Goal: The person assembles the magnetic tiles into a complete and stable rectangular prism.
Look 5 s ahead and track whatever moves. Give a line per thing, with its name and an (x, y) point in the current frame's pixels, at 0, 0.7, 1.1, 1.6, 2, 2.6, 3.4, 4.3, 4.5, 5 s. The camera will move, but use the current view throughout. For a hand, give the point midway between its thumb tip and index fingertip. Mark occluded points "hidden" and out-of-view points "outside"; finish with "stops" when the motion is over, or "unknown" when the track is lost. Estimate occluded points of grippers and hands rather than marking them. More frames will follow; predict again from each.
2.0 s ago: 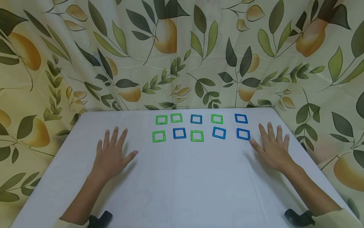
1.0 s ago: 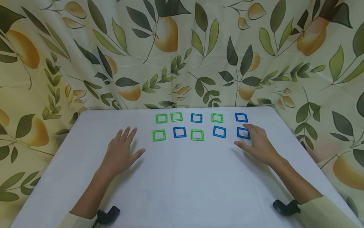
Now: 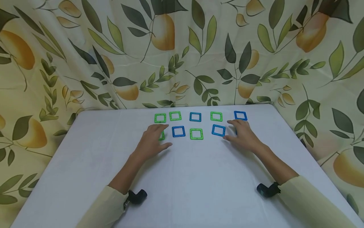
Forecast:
green square magnetic tile: (196, 134) (196, 134) (196, 134) (196, 134) (196, 134) (197, 136) (195, 140) (191, 144) stops
blue square magnetic tile: (218, 130) (218, 130) (218, 130) (219, 130) (217, 132) (212, 136) (209, 140) (205, 143) stops
left hand: (176, 135) (192, 133) (197, 132) (203, 132) (204, 133) (205, 135) (199, 136) (186, 131) stops
right hand: (232, 130) (227, 129) (225, 129) (225, 130) (224, 131) (218, 136) (215, 140) (211, 143) stops

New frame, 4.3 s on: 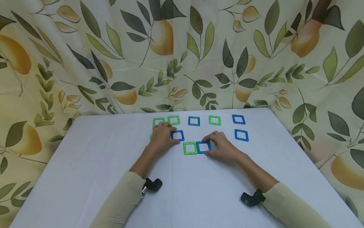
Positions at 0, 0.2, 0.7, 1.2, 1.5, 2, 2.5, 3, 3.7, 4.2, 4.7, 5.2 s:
blue square magnetic tile: (177, 136) (177, 136) (178, 136) (175, 137) (177, 136) (178, 135) (181, 136) (182, 139) (183, 141) stops
left hand: (185, 135) (185, 135) (184, 136) (182, 137) (183, 137) (185, 137) (186, 138) (188, 140) (189, 142) stops

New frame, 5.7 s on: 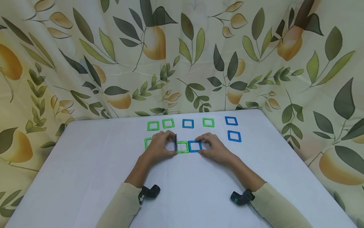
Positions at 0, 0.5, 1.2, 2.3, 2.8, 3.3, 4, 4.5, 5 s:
right hand: (203, 146) (205, 144) (219, 138) (237, 134) stops

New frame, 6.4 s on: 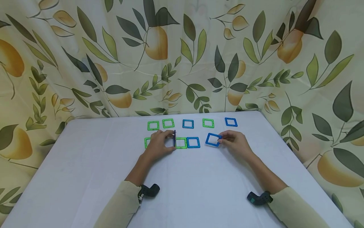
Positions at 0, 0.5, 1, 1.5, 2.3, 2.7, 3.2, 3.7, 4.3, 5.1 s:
blue square magnetic tile: (214, 140) (207, 140) (201, 140) (195, 140) (188, 141) (186, 141) (183, 142) stops
right hand: (225, 138) (218, 138) (212, 139) (207, 139) (200, 140) (197, 140) (195, 140) (193, 141) (194, 145) (194, 147)

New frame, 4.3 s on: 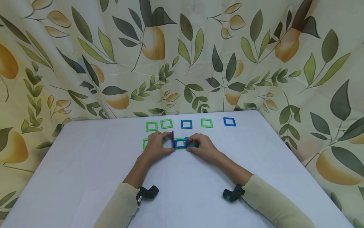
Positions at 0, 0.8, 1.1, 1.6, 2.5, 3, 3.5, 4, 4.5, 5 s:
right hand: (193, 146) (193, 148) (193, 148) (193, 148) (208, 133) (229, 122) (237, 120) (238, 120) stops

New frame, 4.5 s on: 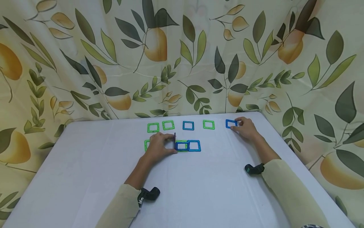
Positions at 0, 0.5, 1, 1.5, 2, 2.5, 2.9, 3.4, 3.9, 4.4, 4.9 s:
blue square magnetic tile: (232, 124) (233, 125) (233, 125) (232, 125) (230, 126) (228, 128) (224, 130) (217, 132) (211, 135) (208, 139) (205, 142)
right hand: (241, 123) (241, 124) (244, 123) (243, 124) (242, 125) (239, 127) (235, 129) (229, 131) (223, 134) (221, 137) (217, 141)

